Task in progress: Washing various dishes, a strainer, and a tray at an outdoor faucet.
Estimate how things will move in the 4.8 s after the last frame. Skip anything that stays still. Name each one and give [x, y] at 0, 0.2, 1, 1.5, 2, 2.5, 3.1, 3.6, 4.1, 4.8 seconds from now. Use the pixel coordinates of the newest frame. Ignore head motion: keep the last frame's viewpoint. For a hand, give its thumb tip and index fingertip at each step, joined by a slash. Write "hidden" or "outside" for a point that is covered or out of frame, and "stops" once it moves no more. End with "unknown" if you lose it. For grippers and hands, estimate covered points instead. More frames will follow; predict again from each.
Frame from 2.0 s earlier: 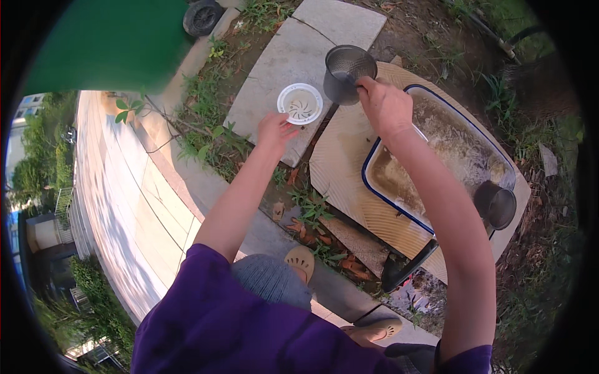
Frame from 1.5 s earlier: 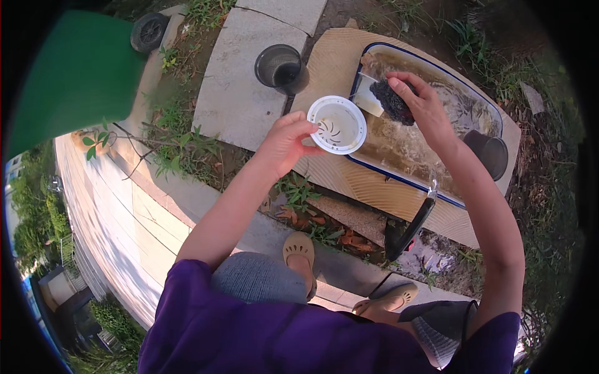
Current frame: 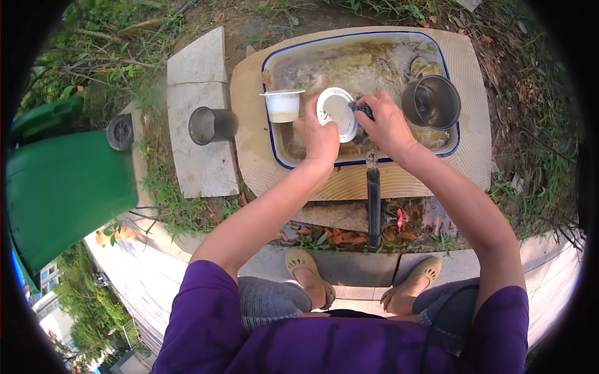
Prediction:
white slotted plastic pot: [337, 115] [346, 119] [354, 124] [356, 127] [357, 115] [360, 120] [357, 126] [352, 118] [368, 125] [208, 101]
steel wool scrubber: [362, 110] [361, 103] [376, 105] [365, 108] [361, 105] [361, 94] [350, 98] [371, 95] [388, 95] [384, 108]
left hand: [329, 127]/[320, 97] [338, 132]/[330, 105] [340, 130]/[336, 105] [352, 130]/[353, 110] [353, 120]/[358, 106] [343, 98]/[361, 102] [343, 100]/[359, 108] [333, 98]/[351, 104] [366, 104]/[361, 102] [218, 108]/[184, 96]
right hand: [362, 112]/[363, 103] [359, 107]/[360, 99] [375, 109]/[378, 103] [364, 110]/[367, 101] [367, 106]/[367, 95] [362, 96]/[362, 88] [357, 106]/[352, 99] [374, 102]/[371, 95] [385, 93]/[386, 88] [384, 97]/[382, 96]

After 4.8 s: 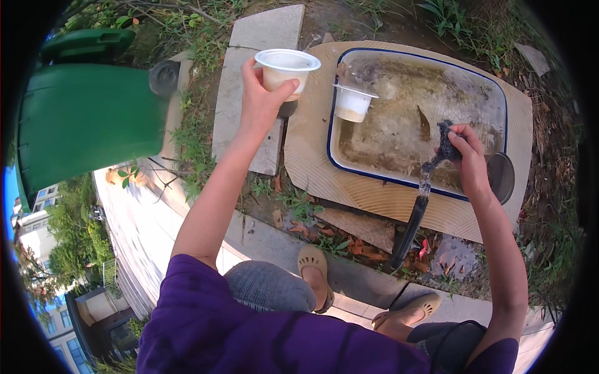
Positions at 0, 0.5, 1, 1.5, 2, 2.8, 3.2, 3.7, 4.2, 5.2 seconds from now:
white slotted plastic pot: [285, 73] [259, 90] stops
white slotted plastic pot: [353, 103] [353, 103] [391, 105] [407, 151] [412, 159] [414, 135] [417, 138] [424, 143] [430, 142] [420, 126]
steel wool scrubber: [448, 142] [366, 115] [397, 135] [442, 154] [429, 155] [423, 151] hidden hidden hidden [436, 141]
left hand: [294, 83]/[258, 58] [269, 111]/[257, 92] [349, 98]/[369, 113] [402, 123]/[415, 135] [411, 136]/[421, 148] [409, 113]/[416, 119] [408, 115]/[416, 120] [416, 126]/[416, 127] [244, 241]/[240, 244] [425, 96]/[434, 107]
right hand: [452, 132]/[450, 130] [367, 115]/[367, 108] [402, 149]/[401, 137] [441, 143]/[442, 138] [426, 178]/[419, 168] [416, 161]/[420, 151] [411, 161]/[414, 150] [423, 163]/[430, 152] [432, 161]/[441, 153] [423, 153]/[436, 121]

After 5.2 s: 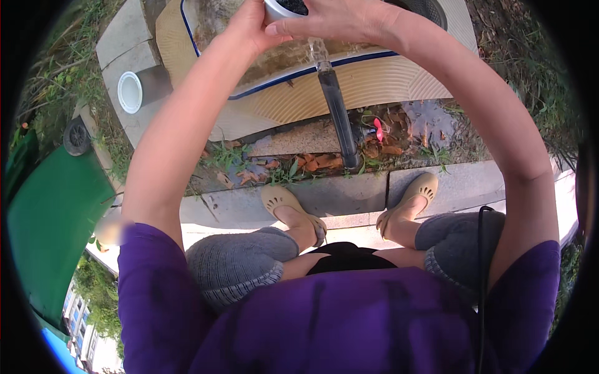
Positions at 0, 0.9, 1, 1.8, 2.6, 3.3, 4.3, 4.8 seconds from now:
white slotted plastic pot: [285, 7] [309, 17] [305, 18] [306, 26] [279, 9] [265, 14] [317, 29] [314, 31]
steel wool scrubber: [294, 6] [306, 10] [303, 11] [300, 19] [294, 20] [307, 28] [320, 2] [319, 29]
left hand: outside outside outside outside/[293, 5] outside [245, 3]/outside [301, 6]/[321, 5] [302, 11]/[322, 10]
right hand: [279, 27]/outside [459, 188]/[456, 191] [454, 181]/[451, 185] [390, 191]/[389, 190] [298, 20]/[313, 9] [326, 36]/[311, 25] [339, 16]/outside [331, 38]/[320, 33]

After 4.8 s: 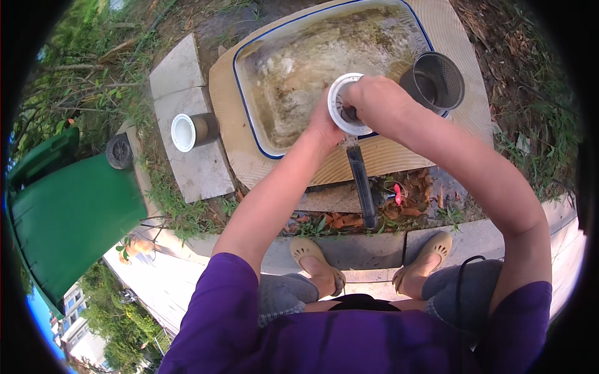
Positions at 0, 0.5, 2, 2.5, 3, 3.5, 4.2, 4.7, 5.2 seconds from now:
white slotted plastic pot: [348, 104] [343, 102] [342, 83] [341, 96] [335, 89] [342, 94] [353, 107] [343, 109] [337, 86]
steel wool scrubber: [350, 110] [340, 101] hidden [352, 69] [347, 72] [348, 94] [384, 118] [382, 119] [390, 122]
left hand: [338, 84]/[355, 84] [337, 78]/[350, 83] [317, 69]/[338, 73] [327, 78]/[346, 74] [317, 74]/[335, 70] [326, 76]/[344, 71] [329, 83]/[348, 85] [328, 87]/[344, 92] [344, 102]/[330, 68]
right hand: [361, 113]/[353, 107] [365, 113]/[357, 111] [342, 115]/[337, 95] [344, 67]/[345, 58] [349, 72]/[350, 68] [358, 95]/[350, 80] [375, 108]/[386, 102] [374, 110]/[380, 104] [375, 121]/[373, 113]

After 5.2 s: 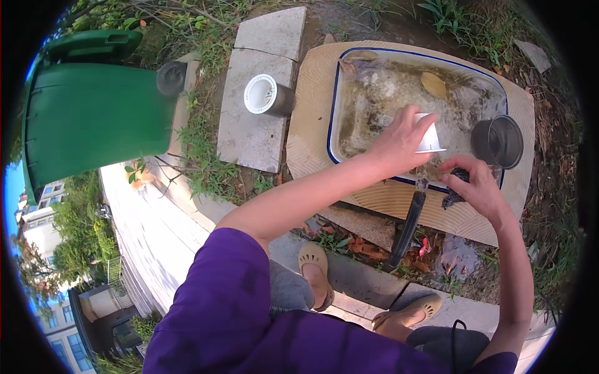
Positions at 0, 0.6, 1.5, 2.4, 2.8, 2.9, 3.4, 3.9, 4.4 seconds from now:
white slotted plastic pot: [427, 134] [243, 87] [256, 90] stops
dark translucent textured cup: [496, 142] [497, 141] [408, 125] [433, 148] [408, 152] [413, 150] [422, 135] [350, 67] [259, 138]
steel wool scrubber: [456, 186] [502, 185] [445, 163] hidden hidden hidden hidden [454, 153] [468, 145]
left hand: [427, 150]/[431, 116] [241, 94]/[240, 96] [376, 98]/[398, 117] [422, 121]/[427, 118] [404, 114]/[411, 130] [401, 115]/[410, 123] [415, 127]/[409, 101] [347, 103]/[314, 53] [241, 131]/[270, 123]
right hand: [447, 180]/[446, 172] [505, 162]/[512, 134] [435, 159]/[434, 147] [437, 144]/[425, 133] [405, 165]/[399, 152] [411, 154]/[404, 141] [443, 157]/[435, 149] [464, 148]/[456, 137] [476, 139]/[469, 126]

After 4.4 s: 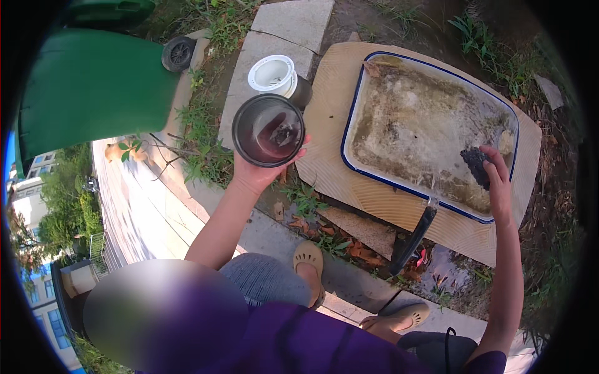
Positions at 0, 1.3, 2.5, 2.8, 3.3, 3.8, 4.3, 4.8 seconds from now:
steel wool scrubber: [476, 165] [484, 140] [367, 104] [421, 115] [369, 106] [468, 110] [494, 160] [443, 192]
left hand: [250, 121]/[282, 115] [344, 133]/[341, 117] [347, 129]/[344, 108] stops
right hand: [485, 162]/[480, 148] [485, 149]/[483, 135] [381, 114]/[366, 104] [429, 126]/[418, 113] [382, 111]/[369, 98] [470, 111]/[466, 102] [498, 170]/[497, 153] [450, 196]/[435, 189]

